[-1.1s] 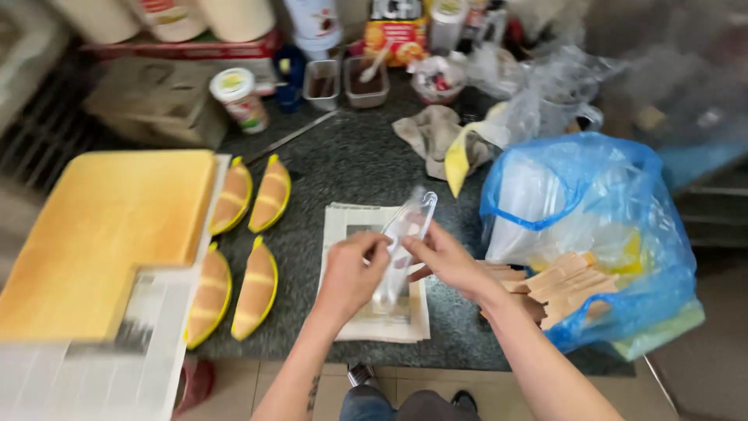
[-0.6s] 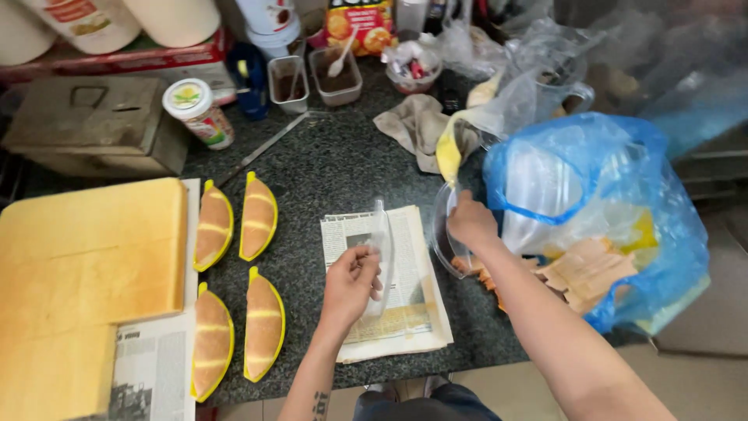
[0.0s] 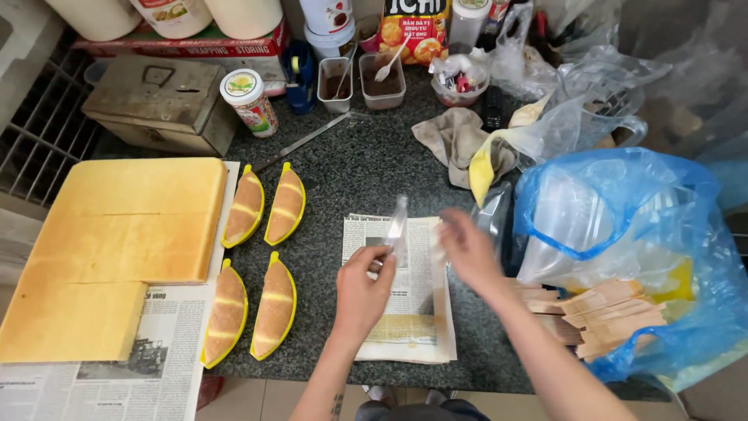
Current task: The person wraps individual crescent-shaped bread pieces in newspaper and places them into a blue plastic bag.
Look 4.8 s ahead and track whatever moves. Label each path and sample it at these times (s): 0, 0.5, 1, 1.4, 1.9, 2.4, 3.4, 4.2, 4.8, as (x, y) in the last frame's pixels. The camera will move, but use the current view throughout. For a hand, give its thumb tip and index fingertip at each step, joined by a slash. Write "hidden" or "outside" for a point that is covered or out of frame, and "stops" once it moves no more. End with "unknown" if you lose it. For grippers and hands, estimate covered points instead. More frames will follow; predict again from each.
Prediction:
banana-shaped bread in yellow tray: (275, 306) (275, 306) (275, 306) (275, 306) (275, 306) (278, 287) (321, 252) (383, 247) (383, 283)
clear banana-shaped plastic lid: (392, 243) (410, 244) (406, 261) (399, 248) (327, 271) (268, 289) (316, 250) (381, 245) (381, 283)
clear banana-shaped plastic lid: hidden hidden (409, 259) (454, 252) (483, 229) hidden hidden hidden hidden
left hand: (390, 258)/(391, 251) (420, 262)/(420, 245) (419, 262)/(422, 248) (386, 243)/(391, 242) (387, 306)/(340, 244) (290, 318)/(256, 283) (328, 291)/(297, 249) (397, 311)/(363, 242) (340, 217)/(346, 229)
right hand: (439, 233)/(439, 212) (420, 248)/(418, 222) (424, 254)/(419, 230) (449, 251)/(443, 237) (491, 217)/(507, 186) (359, 241)/(356, 222) (305, 270)/(320, 243) (362, 260)/(378, 215) (369, 299)/(361, 235)

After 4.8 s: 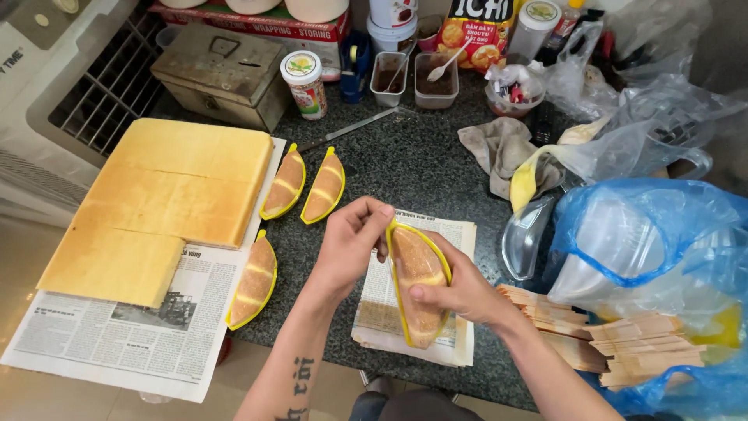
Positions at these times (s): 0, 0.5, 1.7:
banana-shaped bread in yellow tray: (420, 282) (447, 221) (443, 142)
clear banana-shaped plastic lid: (420, 281) (448, 220) (443, 145)
left hand: (390, 210)/(393, 222) (404, 259)/(407, 268) (452, 156)/(430, 146)
right hand: (407, 294)/(405, 231) (452, 210)/(439, 205) (529, 243)/(545, 238)

